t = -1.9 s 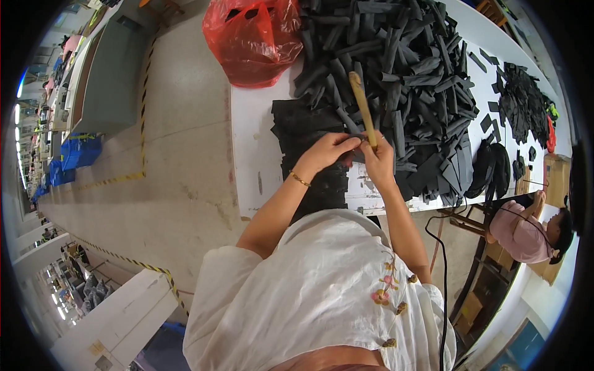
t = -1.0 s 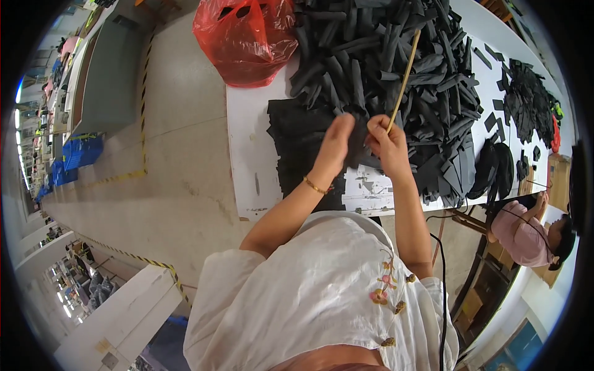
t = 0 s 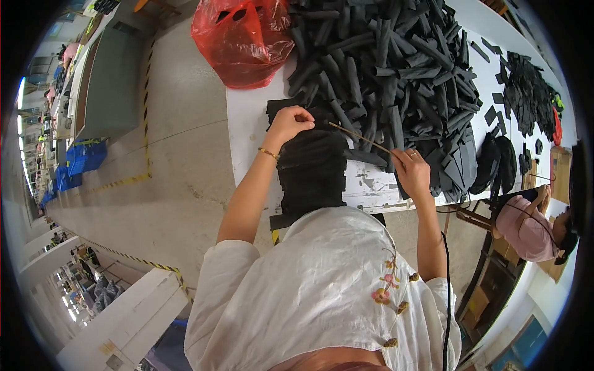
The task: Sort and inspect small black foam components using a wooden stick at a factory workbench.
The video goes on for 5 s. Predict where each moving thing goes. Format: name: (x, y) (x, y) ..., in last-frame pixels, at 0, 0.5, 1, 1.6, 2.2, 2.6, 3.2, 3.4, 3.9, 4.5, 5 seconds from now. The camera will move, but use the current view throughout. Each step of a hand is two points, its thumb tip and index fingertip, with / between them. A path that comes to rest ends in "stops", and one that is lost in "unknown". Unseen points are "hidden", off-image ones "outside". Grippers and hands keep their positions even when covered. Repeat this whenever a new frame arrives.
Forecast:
wooden stick: (362, 139) (321, 131) (329, 163) (341, 127) (405, 62) (458, 34) (362, 137) (356, 140) (314, 127) (342, 173) (334, 129)
black foam sleeve: (311, 122) (320, 131) (301, 135) (320, 135) (367, 135) hidden hidden hidden hidden hidden hidden
left hand: (311, 127)/(310, 122) (308, 130)/(284, 111) (300, 117)/(306, 116) (297, 107)/(299, 112) (358, 156)/(356, 173) (327, 128)/(324, 124) (313, 125)/(313, 119) (321, 132)/(321, 127) (319, 128)/(329, 130) (313, 114)/(321, 119) (290, 109)/(299, 110)
right hand: (396, 157)/(396, 151) (347, 160)/(346, 154) (348, 188)/(349, 186) (343, 170)/(352, 157) (386, 101)/(392, 99) (447, 65)/(446, 63) (398, 158)/(396, 148) (386, 157)/(385, 146) (336, 156)/(336, 157) (364, 207)/(368, 208) (341, 173)/(347, 159)

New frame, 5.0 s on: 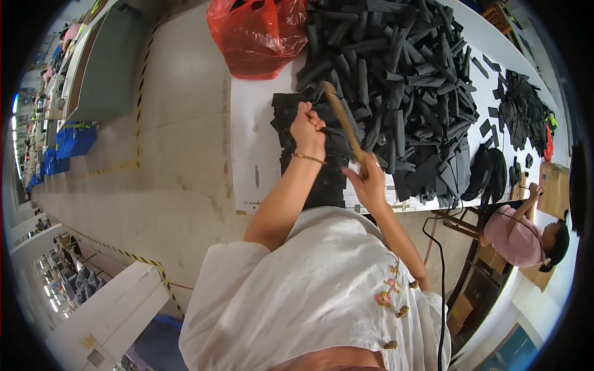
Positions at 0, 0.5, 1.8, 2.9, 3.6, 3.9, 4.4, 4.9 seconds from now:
wooden stick: (345, 125) (391, 78) (334, 130) (352, 171) (371, 88) (447, 70) (365, 79) (368, 85)
black foam sleeve: (320, 128) (362, 134) hidden hidden hidden hidden hidden hidden
black foam sleeve: hidden hidden (337, 131) (301, 122) (358, 133) (387, 111) (350, 144) (357, 136)
left hand: (301, 102)/(309, 104) (355, 145)/(353, 159) (336, 117)/(324, 96) (281, 93)/(295, 96) (351, 122)/(355, 128) (359, 180)/(354, 195) (348, 119)/(351, 119) (357, 136)/(353, 135)
right hand: (348, 169)/(355, 156) (377, 119)/(376, 127) (354, 155)/(353, 153) (368, 203)/(371, 201) (362, 130)/(364, 140) (418, 98)/(414, 109) (364, 128)/(366, 130) (371, 126)/(371, 126)

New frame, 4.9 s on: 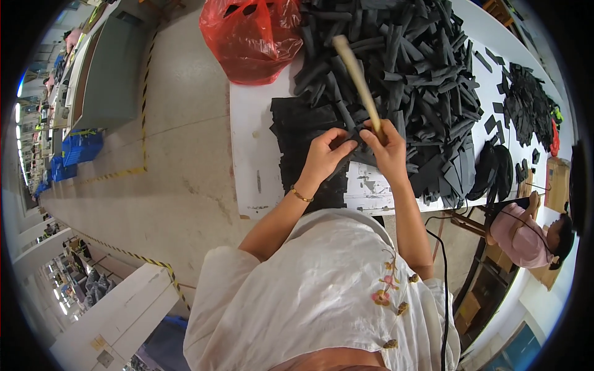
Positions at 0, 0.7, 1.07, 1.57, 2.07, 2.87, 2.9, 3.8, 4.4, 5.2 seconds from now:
wooden stick: (361, 88) (373, 86) (380, 84) (429, 67) (362, 134) (317, 137) (316, 138) (354, 178) (355, 189) (423, 86)
black foam sleeve: hidden hidden hidden (316, 123) (312, 119) (317, 138) (317, 140) (270, 118) (324, 130) (373, 146)
left hand: (353, 141)/(349, 139) (343, 135)/(344, 137) (352, 133)/(354, 136) (326, 121)/(324, 115) (313, 122)/(311, 119) (314, 128)/(314, 120) (312, 131)/(318, 126) (251, 103)/(263, 109) (316, 97)/(321, 98) (368, 164)/(366, 176)
right hand: (366, 130)/(367, 130) (366, 132)/(366, 138) (369, 127)/(370, 135) (433, 106)/(428, 102) (397, 154)/(396, 145) (349, 164)/(348, 159) (345, 166)/(344, 161) (381, 211)/(380, 212) (369, 219)/(374, 212) (402, 134)/(399, 139)

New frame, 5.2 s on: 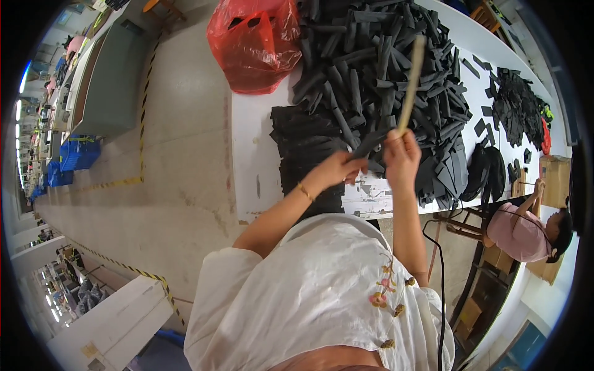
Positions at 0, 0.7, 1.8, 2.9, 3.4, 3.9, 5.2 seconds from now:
wooden stick: (411, 86) (363, 101) (360, 139) (351, 147) (344, 155) (337, 151) (319, 130)
black foam sleeve: (368, 146) (360, 158) hidden hidden hidden hidden hidden
black foam sleeve: hidden hidden (311, 125) (305, 131) (328, 147) (298, 133) (318, 133)
left hand: (363, 163)/(362, 176) (356, 132)/(357, 133) (310, 127)/(309, 124) (306, 131)/(305, 128) (336, 150)/(335, 148) (291, 134)/(294, 121) (300, 128)/(312, 123)
right hand: (394, 131)/(391, 136) (362, 148)/(366, 148) (394, 157)/(393, 151) (388, 165)/(387, 158) (359, 164)/(355, 153) (364, 167)/(360, 159) (339, 165)/(339, 165)

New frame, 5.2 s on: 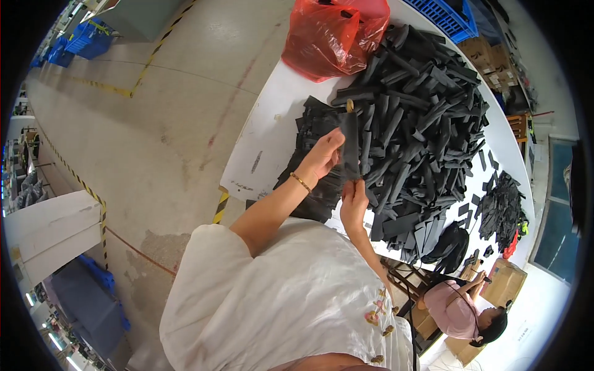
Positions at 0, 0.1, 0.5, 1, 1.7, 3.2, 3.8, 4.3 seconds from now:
wooden stick: (350, 144) (358, 143) (353, 148) (356, 208) (361, 169) (362, 208) (395, 119) (514, 159)
black foam sleeve: (350, 147) (353, 147) (350, 146) (302, 84) (352, 125) (337, 114) (375, 173) (478, 131)
left hand: (340, 133)/(351, 135) (354, 137)/(361, 138) (358, 133)/(358, 139) (289, 57)/(294, 68) (349, 98)/(352, 106) (325, 70)/(333, 78) (378, 171)/(374, 176) (281, 178)/(275, 176)
right hand: (350, 183)/(349, 183) (353, 183)/(352, 182) (352, 186)/(350, 186) (362, 242)/(363, 242) (371, 204)/(372, 201) (361, 246)/(363, 249) (390, 164)/(392, 169) (495, 153)/(492, 153)

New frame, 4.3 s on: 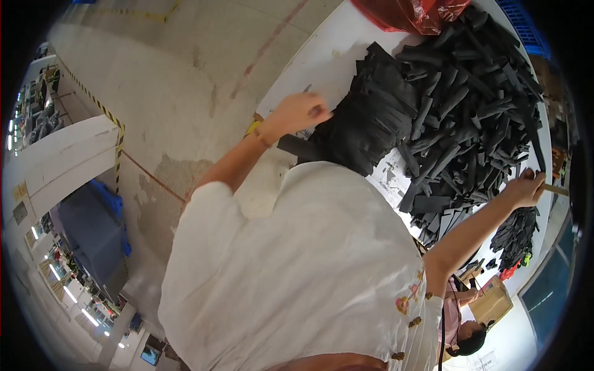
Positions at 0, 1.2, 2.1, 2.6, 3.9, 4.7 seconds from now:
wooden stick: (555, 189) (385, 145) (381, 136) (433, 122) (423, 153) (401, 172)
black foam sleeve: hidden (355, 118) (383, 94) (404, 113) hidden hidden
left hand: (327, 117)/(321, 113) (345, 109)/(346, 104) (398, 72)/(399, 78) (407, 82)/(407, 87) (363, 148)/(366, 142) (370, 142)/(370, 139)
right hand: (541, 173)/(538, 171) (398, 160)/(398, 148) (385, 176)/(385, 175) (410, 147)/(414, 147) (422, 191)/(419, 188) (410, 206)/(411, 204)

